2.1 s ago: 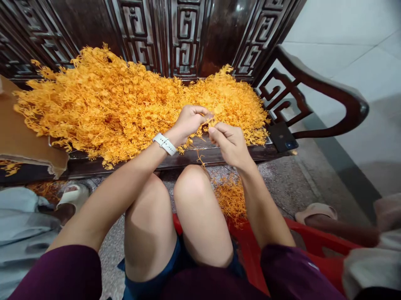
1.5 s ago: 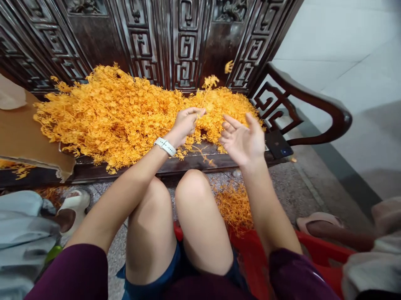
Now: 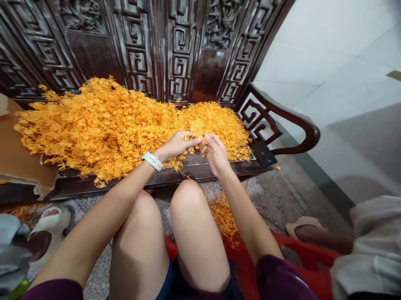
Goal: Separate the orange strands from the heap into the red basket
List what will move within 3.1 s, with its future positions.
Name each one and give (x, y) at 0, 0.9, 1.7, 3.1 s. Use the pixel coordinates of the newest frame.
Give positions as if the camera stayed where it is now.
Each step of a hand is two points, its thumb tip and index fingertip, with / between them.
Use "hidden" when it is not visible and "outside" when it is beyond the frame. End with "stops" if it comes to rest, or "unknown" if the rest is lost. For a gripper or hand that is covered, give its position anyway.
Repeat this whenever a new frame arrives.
thin orange sprig: (190, 148) (186, 151) (205, 155) (209, 150)
left hand: (205, 140)/(197, 146) (202, 133)/(198, 138) (217, 147)/(213, 153) (221, 141)/(212, 149)
right hand: (205, 136)/(204, 138) (228, 136)/(227, 141) (222, 143)/(222, 144) (215, 138)/(219, 141)

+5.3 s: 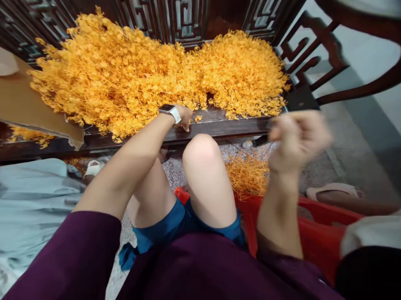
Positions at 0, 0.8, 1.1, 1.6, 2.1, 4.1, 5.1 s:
bushy orange branching sprig: hidden hidden (164, 29) outside hidden (227, 88) (196, 90)
left hand: (184, 130)/(187, 123) (174, 89)/(173, 90) outside/(154, 7) outside unknown
right hand: (252, 120)/(246, 127) (180, 105)/(181, 106) (176, 99)/(176, 99) (161, 68)/(162, 50) (164, 80)/(170, 75) unknown

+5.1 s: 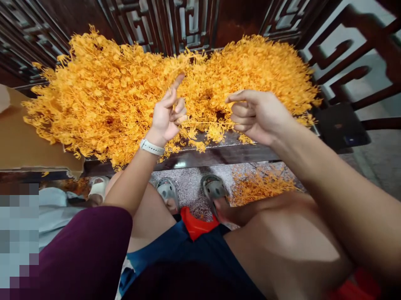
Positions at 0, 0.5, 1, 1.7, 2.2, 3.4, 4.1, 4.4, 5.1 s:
bushy orange branching sprig: (202, 123) (193, 116) (169, 114) (176, 118) (177, 112) (174, 103) (202, 125) (186, 101) (194, 115)
left hand: (174, 86)/(181, 73) (164, 71)/(170, 54) (149, 69)/(154, 55) (151, 78)/(154, 59) (151, 76)/(153, 72) (142, 70)/(153, 70) (189, 85)/(197, 86) (151, 68)/(164, 73) (166, 83)/(174, 78)
right hand: (228, 94)/(238, 101) (213, 100)/(235, 104) (216, 102)/(222, 103) (192, 130)/(209, 136) (218, 166)/(214, 161) (221, 262)/(226, 266) (204, 121)/(207, 119) (199, 225)/(189, 235) (185, 121)/(195, 113)

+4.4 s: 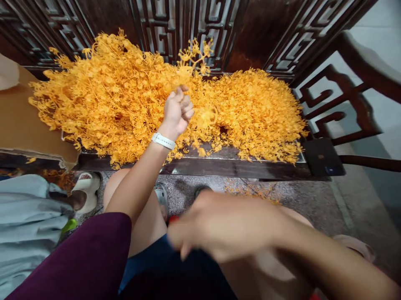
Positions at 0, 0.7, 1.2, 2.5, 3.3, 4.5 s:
bushy orange branching sprig: (199, 112) (206, 127) (214, 125) (215, 130) (218, 119) (201, 120)
left hand: (173, 78)/(185, 85) (183, 94)/(193, 91) (214, 96)/(210, 102) (205, 100)/(205, 108) (209, 101)/(207, 109) (192, 88)/(194, 93)
right hand: (203, 232)/(195, 242) (202, 131)/(208, 125) (239, 104)/(244, 123) (216, 113)/(225, 119) (244, 115)/(248, 106) (258, 111)/(237, 126)

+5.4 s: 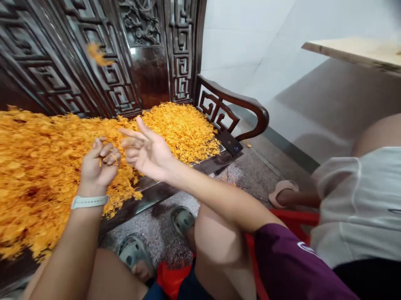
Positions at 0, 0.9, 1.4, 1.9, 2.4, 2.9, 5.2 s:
bushy orange branching sprig: hidden (128, 147) (114, 146) (134, 151) (114, 156) (127, 149) (113, 150)
right hand: (101, 167)/(104, 167) (116, 135)/(126, 138) (91, 128)/(99, 126) (119, 133)/(133, 138) (116, 161)/(116, 166) (124, 152)/(128, 146) (103, 193)/(112, 186)

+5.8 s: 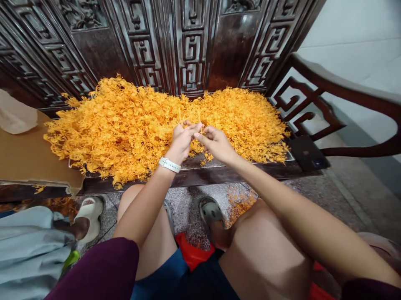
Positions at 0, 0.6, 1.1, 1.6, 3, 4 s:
bushy orange branching sprig: (196, 133) (181, 124) (206, 143) (203, 131) (198, 125) (192, 126)
left hand: (202, 122)/(189, 123) (184, 114)/(176, 106) (210, 158)/(212, 156) (205, 119)/(197, 129) (197, 132)/(194, 123) (191, 115)/(186, 113)
right hand: (191, 134)/(199, 137) (189, 179)/(190, 191) (199, 138)/(207, 141) (200, 128)/(210, 132) (197, 134)/(205, 114) (225, 107)/(214, 116)

